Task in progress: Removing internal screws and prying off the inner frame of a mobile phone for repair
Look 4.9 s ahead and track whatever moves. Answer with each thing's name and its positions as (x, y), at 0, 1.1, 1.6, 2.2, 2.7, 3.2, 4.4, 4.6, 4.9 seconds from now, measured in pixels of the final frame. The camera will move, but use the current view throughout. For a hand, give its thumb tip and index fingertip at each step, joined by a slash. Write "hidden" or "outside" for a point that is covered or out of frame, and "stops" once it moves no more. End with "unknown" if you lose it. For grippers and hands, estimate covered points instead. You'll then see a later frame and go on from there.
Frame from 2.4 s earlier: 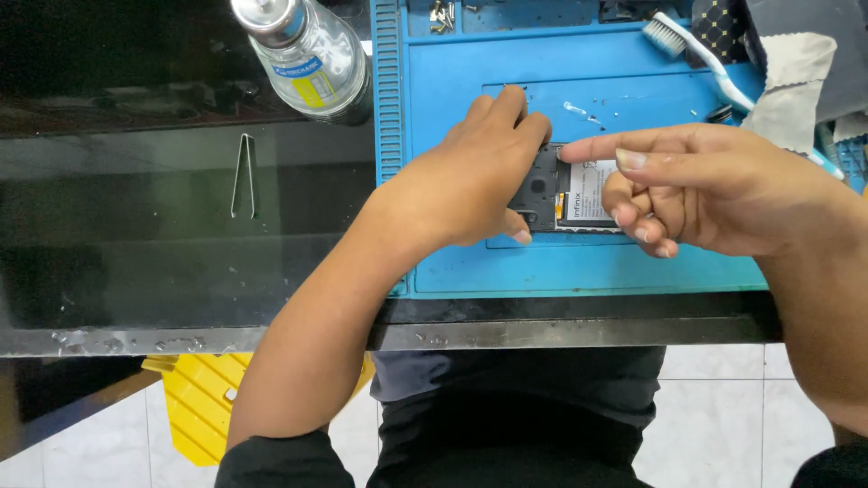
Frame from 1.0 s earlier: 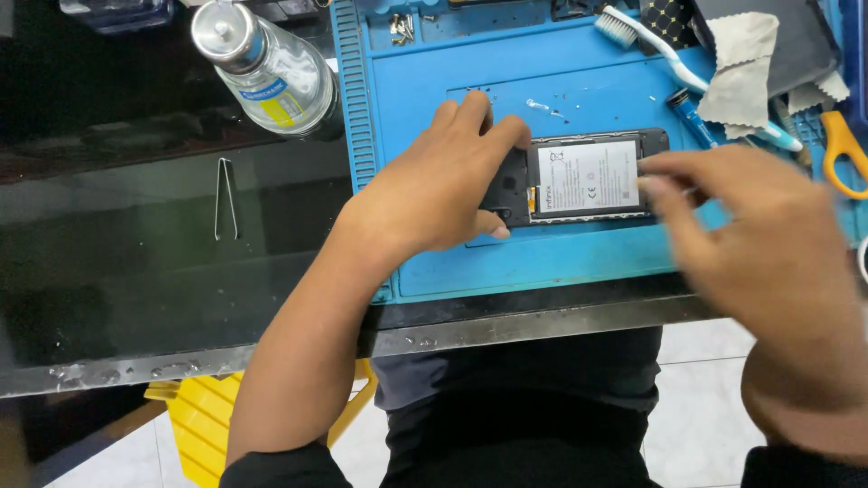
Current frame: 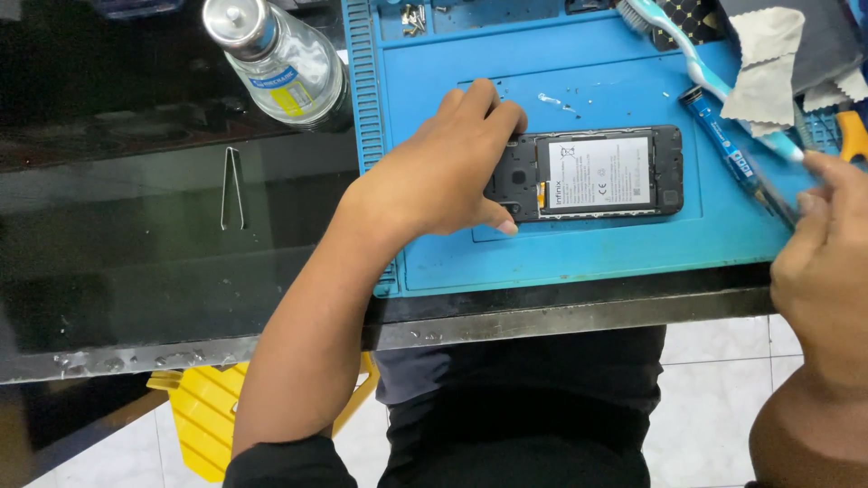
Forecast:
pointed metal tweezers: (783, 210) (586, 114) (598, 129) (597, 131) (581, 130) (594, 133) (580, 201) (581, 204) (577, 209)
right hand: (810, 195)/(810, 157) (583, 121)/(581, 111) (605, 135)/(599, 126) (591, 143)/(590, 129) (596, 132)/(589, 118) (600, 139)/(592, 125) (585, 210)/(585, 195) (591, 212)/(586, 194) (589, 220)/(581, 196)

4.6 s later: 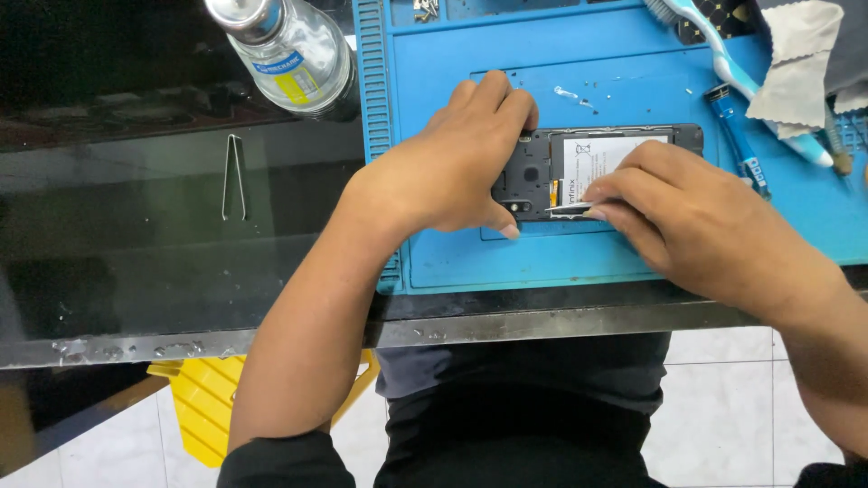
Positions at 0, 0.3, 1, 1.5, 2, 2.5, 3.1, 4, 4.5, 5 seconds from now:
pointed metal tweezers: (593, 203) (589, 209) (569, 215) (572, 212) (584, 217) (615, 167) (610, 154) (628, 140) (622, 127) (657, 119)
black plastic inner frame cover: (526, 176) (526, 176) (526, 176) (526, 176) (526, 176) (526, 176) (523, 173) (527, 151) (535, 124) (527, 85)
left hand: (511, 244)/(520, 143) (512, 244)/(521, 143) (505, 245)/(519, 143) (507, 248)/(517, 147) (502, 248)/(519, 147) (502, 236)/(516, 149) (506, 233)/(521, 141) (519, 193)/(527, 135) (528, 137)/(524, 129) (508, 77)/(523, 66)
right hand: (603, 212)/(598, 194) (601, 221)/(593, 195) (588, 217)/(575, 199) (577, 216)/(586, 201) (566, 229)/(583, 207) (617, 177)/(611, 149) (605, 155)/(592, 139) (627, 145)/(611, 124) (633, 130)/(632, 109) (641, 122)/(643, 103)

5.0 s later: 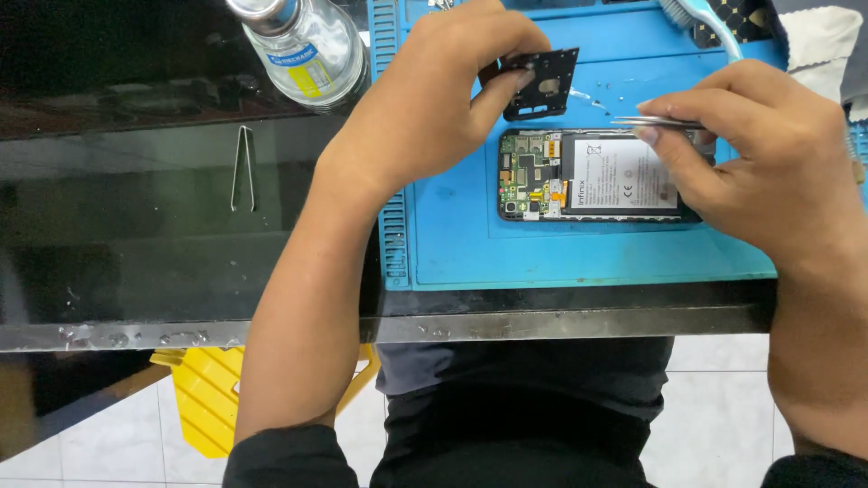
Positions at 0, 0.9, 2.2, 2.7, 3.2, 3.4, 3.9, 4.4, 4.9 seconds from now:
pointed metal tweezers: (667, 122) (711, 98) (678, 62) (654, 113) (586, 176) (580, 179) (574, 183) stops
black plastic inner frame cover: (538, 84) (453, 55) (447, 61) stops
left hand: (520, 75)/(536, 64) (395, 84)/(434, 59) (513, 189)/(525, 116) (505, 235)/(516, 124) (506, 231)/(512, 129) stops
right hand: (651, 125)/(654, 105) (681, 95)/(688, 80) (642, 78)/(642, 55) (628, 126)/(616, 107) (572, 196)/(562, 174) (568, 202)/(559, 185) (567, 205)/(556, 185) (563, 202)/(557, 185) (560, 202)/(558, 187)

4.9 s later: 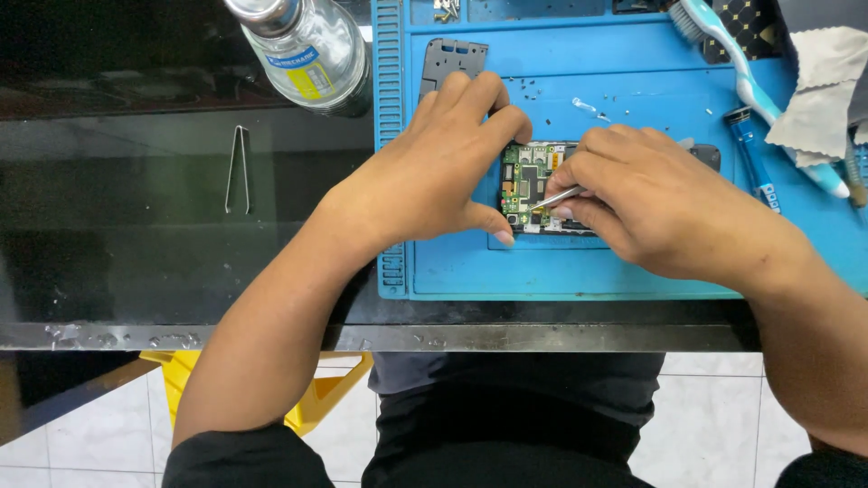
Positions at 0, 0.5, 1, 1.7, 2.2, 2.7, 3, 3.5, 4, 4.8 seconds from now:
pointed metal tweezers: (575, 191) (574, 192) (573, 190) (677, 118) (794, 132) (808, 222) (791, 222) (731, 218) (662, 206) (674, 214)
left hand: (507, 243)/(518, 142) (507, 243)/(534, 162) (504, 242)/(527, 168) (523, 262)/(542, 152) (527, 243)/(552, 156) (551, 219)/(523, 212) (531, 186)/(522, 206) (497, 183)/(554, 203) (496, 188)/(536, 213) (546, 202)/(547, 202)
right hand: (563, 214)/(563, 199) (562, 214)/(562, 198) (561, 212)/(562, 199) (640, 158)/(646, 107) (736, 162)/(764, 99) (743, 220)/(765, 194) (733, 214)/(748, 196) (692, 219)/(701, 198) (641, 215)/(639, 190) (648, 222)/(645, 193)

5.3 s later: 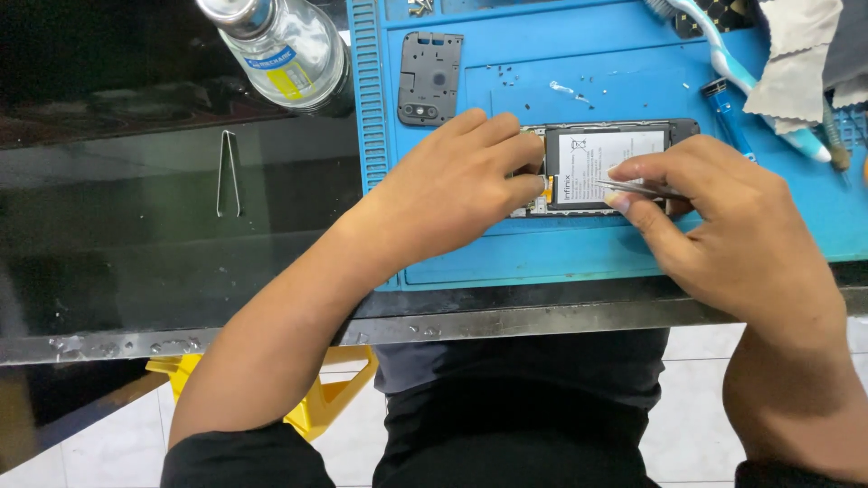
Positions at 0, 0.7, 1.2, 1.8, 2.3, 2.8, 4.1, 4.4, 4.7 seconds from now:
pointed metal tweezers: (651, 191) (594, 186) (577, 185) (576, 185) (572, 165) (574, 164) (576, 217) (577, 242) (575, 250)
left hand: (509, 170)/(513, 193) (465, 154)/(513, 180) (480, 172)/(526, 196) (466, 176)/(500, 202) (471, 181)/(523, 199) (472, 180)/(524, 201) (457, 131)/(492, 151) (467, 141)/(514, 142) (478, 139)/(526, 143)
right hand: (625, 200)/(623, 175) (575, 199)/(568, 177) (559, 195)/(547, 180) (556, 200)/(542, 186) (556, 187)/(557, 190) (552, 189)/(564, 192) (575, 222)/(537, 188) (578, 232)/(541, 220) (582, 236)/(542, 220)

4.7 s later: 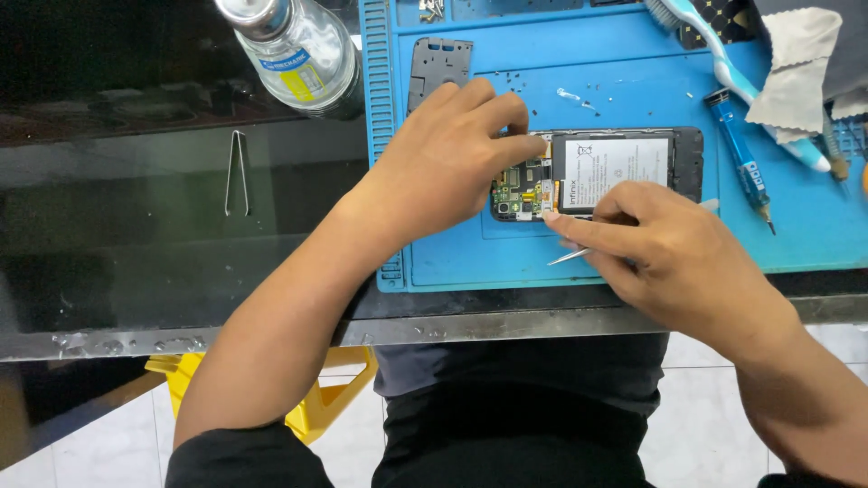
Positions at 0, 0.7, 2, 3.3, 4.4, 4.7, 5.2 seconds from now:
pointed metal tweezers: (580, 252) (688, 221) (570, 118) (558, 114) stops
left hand: (486, 142)/(533, 147) (458, 126)/(511, 119) (508, 246)/(507, 125) (496, 212)/(499, 153) (493, 221)/(522, 171) stops
right hand: (588, 239)/(549, 222) (661, 241)/(666, 189) (557, 143)/(539, 124) (553, 133)/(534, 137) (550, 135)/(541, 143) (553, 136)/(539, 141) (548, 137)/(537, 134)

